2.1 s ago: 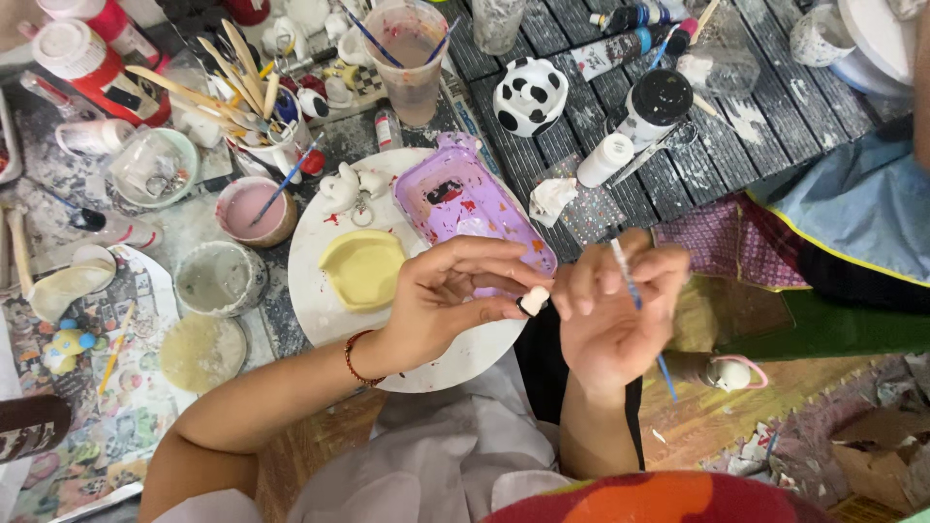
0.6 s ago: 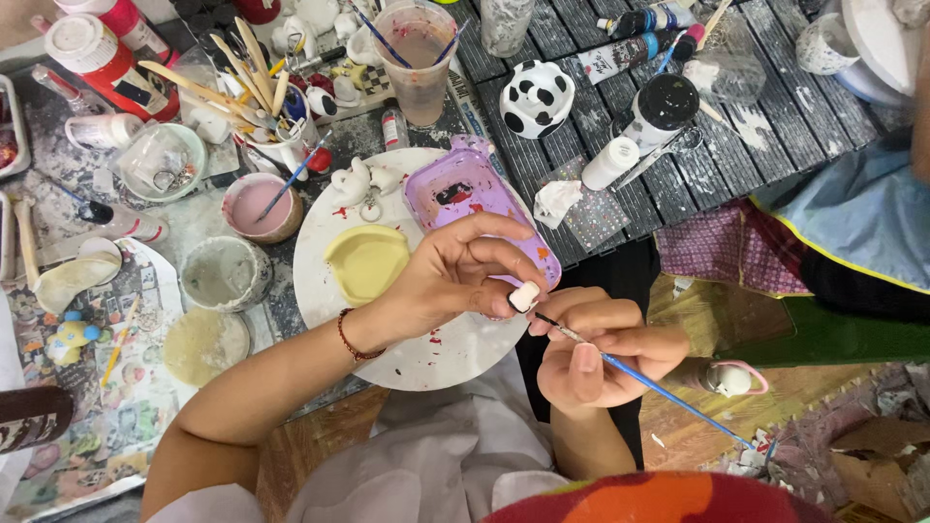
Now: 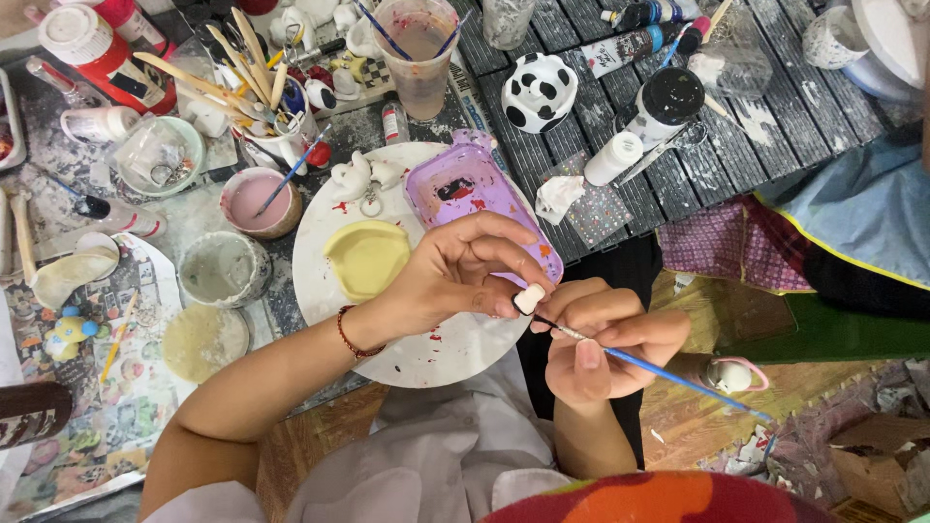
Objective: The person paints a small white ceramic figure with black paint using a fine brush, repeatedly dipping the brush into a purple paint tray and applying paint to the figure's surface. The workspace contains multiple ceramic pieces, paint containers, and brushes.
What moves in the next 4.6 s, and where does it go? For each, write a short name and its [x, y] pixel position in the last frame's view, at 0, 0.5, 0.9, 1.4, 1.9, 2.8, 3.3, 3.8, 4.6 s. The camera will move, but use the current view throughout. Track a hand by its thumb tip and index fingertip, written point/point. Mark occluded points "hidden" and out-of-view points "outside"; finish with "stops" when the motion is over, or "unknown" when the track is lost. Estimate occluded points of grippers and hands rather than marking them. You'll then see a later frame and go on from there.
fine blue-handled paintbrush: [650, 368] [656, 351] [662, 351] [665, 349] [666, 347] [667, 344] [656, 350] [653, 352] [642, 352]
left hand: [510, 309]/[534, 242] [510, 312]/[534, 248] [511, 314]/[535, 249] [513, 312]/[534, 248] [512, 310]/[532, 249] [512, 309]/[530, 250] [509, 302]/[531, 248] [503, 289]/[537, 235] [503, 287]/[541, 238]
right hand: [581, 340]/[620, 328] [578, 331]/[618, 319] [580, 329]/[618, 318] [582, 325]/[618, 313] [586, 325]/[622, 310] [589, 320]/[622, 308] [577, 328]/[619, 314] [582, 331]/[617, 316] [569, 321]/[608, 309]

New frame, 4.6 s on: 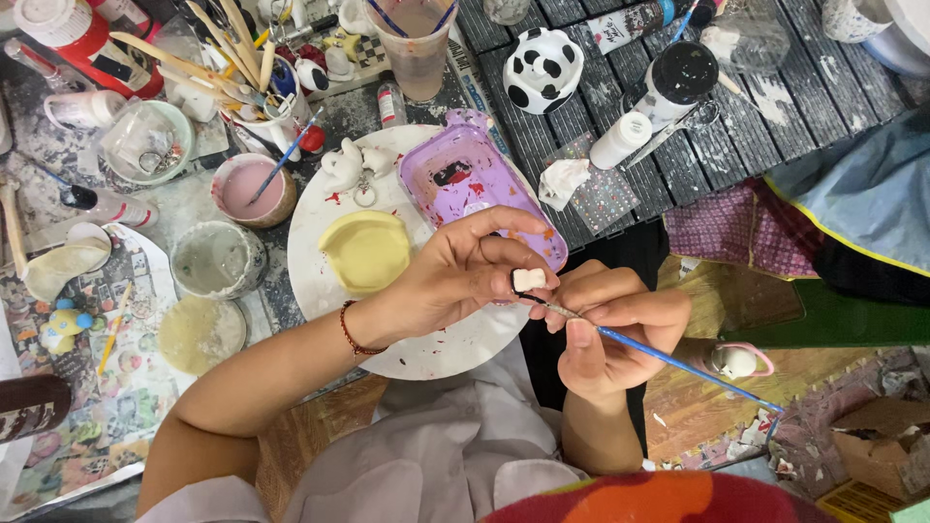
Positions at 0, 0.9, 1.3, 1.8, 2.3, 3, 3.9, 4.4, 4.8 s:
small white ceramic figure: [527, 279] [529, 281] [526, 276] [527, 275] [527, 275] [509, 203] [507, 195] [506, 217] [532, 261]
fine blue-handled paintbrush: [650, 352] [650, 352] [649, 351] [637, 360] [646, 359] [622, 246] [561, 247] [625, 258] [712, 341]
left hand: [504, 281]/[544, 229] [504, 282]/[543, 230] [500, 279]/[542, 227] [502, 276]/[544, 226] [500, 277]/[543, 226] [486, 217]/[490, 158] [484, 206]/[490, 152] [483, 223]/[496, 170] [512, 265]/[536, 218]
right hand: [573, 318]/[614, 305] [576, 317]/[614, 307] [573, 318]/[615, 309] [565, 319]/[612, 312] [574, 323]/[620, 312] [549, 246]/[563, 234] [507, 255]/[521, 242] [541, 244]/[559, 241] [651, 316]/[682, 301]

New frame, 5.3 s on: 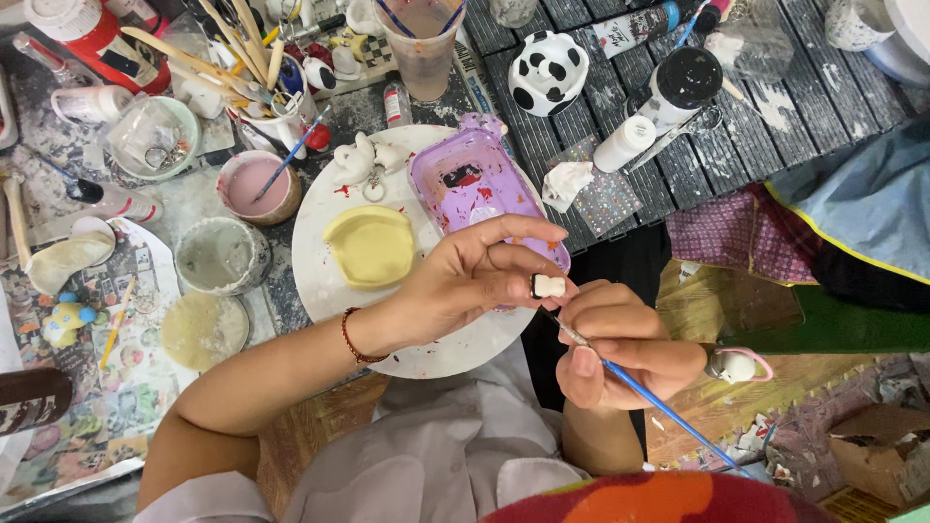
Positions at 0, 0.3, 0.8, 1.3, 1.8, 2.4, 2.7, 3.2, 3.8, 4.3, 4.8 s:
small white ceramic figure: [546, 286] [546, 288] [547, 288] [547, 289] [546, 288] [547, 287] [546, 287] [547, 290] [545, 304] [540, 306] [540, 316]
fine blue-handled paintbrush: [648, 395] [633, 391] [627, 389] [624, 387] [625, 387] [625, 387] [625, 387] [679, 383] [687, 350] [670, 391] [665, 395]
left hand: [525, 286]/[561, 236] [521, 288]/[559, 232] [524, 289]/[558, 235] [525, 290]/[559, 236] [523, 287]/[558, 239] [523, 287]/[557, 240] [526, 289]/[556, 239] [526, 297]/[550, 241] [519, 323]/[530, 252] [513, 318]/[511, 221] [514, 327]/[508, 220]
right hand: [582, 349]/[629, 342] [572, 351]/[622, 344] [571, 350]/[621, 344] [568, 353]/[621, 347] [569, 352]/[620, 345] [564, 350]/[618, 345] [566, 347]/[617, 341] [609, 351]/[644, 335] [636, 342]/[656, 323] [614, 366]/[645, 353] [604, 363]/[639, 355]

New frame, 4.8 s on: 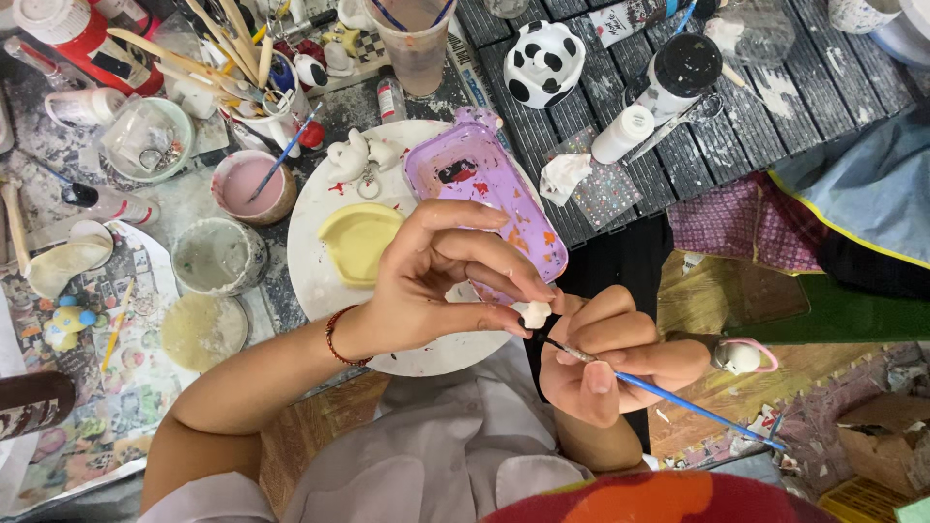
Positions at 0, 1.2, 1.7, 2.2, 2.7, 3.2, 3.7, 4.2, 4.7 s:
fine blue-handled paintbrush: [661, 392] [660, 385] [668, 380] [668, 370] [669, 370] [668, 367] [669, 357] [669, 349] [669, 370]
left hand: [508, 326]/[499, 217] [509, 326]/[503, 221] [510, 331]/[489, 251] [512, 330]/[525, 285] [514, 326]/[519, 277] [511, 327]/[521, 280] [510, 332]/[507, 268] [508, 323]/[489, 239] [510, 322]/[491, 238]
right hand: [599, 360]/[635, 352] [603, 355]/[635, 348] [599, 352]/[633, 347] [601, 346]/[634, 338] [598, 341]/[632, 336] [600, 338]/[632, 332] [607, 332]/[633, 325] [623, 333]/[641, 324] [603, 340]/[631, 333]

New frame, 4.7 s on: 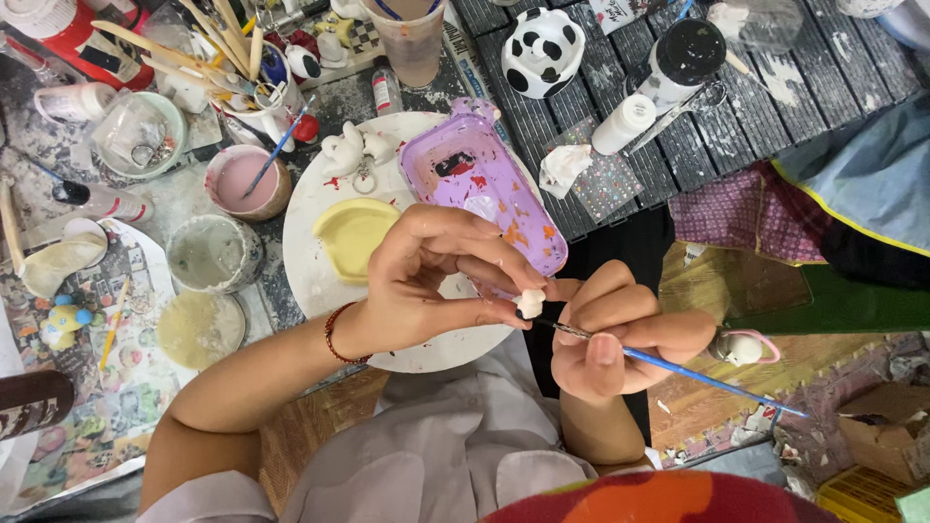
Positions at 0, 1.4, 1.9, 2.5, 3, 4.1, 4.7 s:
small white ceramic figure: [529, 304] [530, 297] [510, 188] [510, 180] [515, 224] [525, 298] [526, 298]
fine blue-handled paintbrush: [670, 366] [680, 334] [602, 241] [561, 237] [647, 243] [665, 401] [665, 402]
left hand: [508, 318]/[487, 233] [510, 314]/[489, 228] [497, 207]/[490, 135] [495, 195]/[485, 127] [494, 234]/[490, 144] [506, 311]/[497, 205] [508, 312]/[498, 207]
right hand: [603, 336]/[632, 328] [624, 306]/[648, 303] [535, 248]/[540, 239] [512, 252]/[519, 240] [557, 231]/[568, 229] [589, 354]/[635, 347] [581, 352]/[630, 346]

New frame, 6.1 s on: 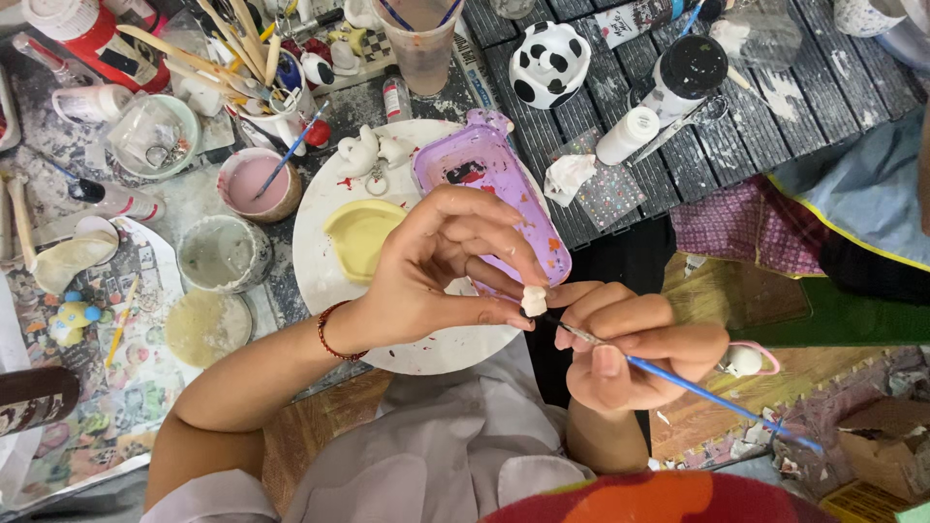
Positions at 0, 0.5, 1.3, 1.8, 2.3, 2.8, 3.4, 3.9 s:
fine blue-handled paintbrush: [680, 382] [669, 385] [674, 386] [678, 376] [675, 390] [669, 381] [588, 391] [588, 384]
left hand: [515, 318]/[510, 219] [516, 318]/[510, 222] [516, 320]/[515, 220] [517, 316]/[519, 216] [516, 316]/[520, 215] [514, 308]/[531, 209] stops
right hand: [599, 348]/[644, 338] [589, 348]/[636, 339] [589, 347]/[637, 337] [598, 350]/[642, 334] [593, 348]/[639, 341] [604, 357]/[648, 341] [547, 364]/[599, 365] [548, 352]/[595, 358]

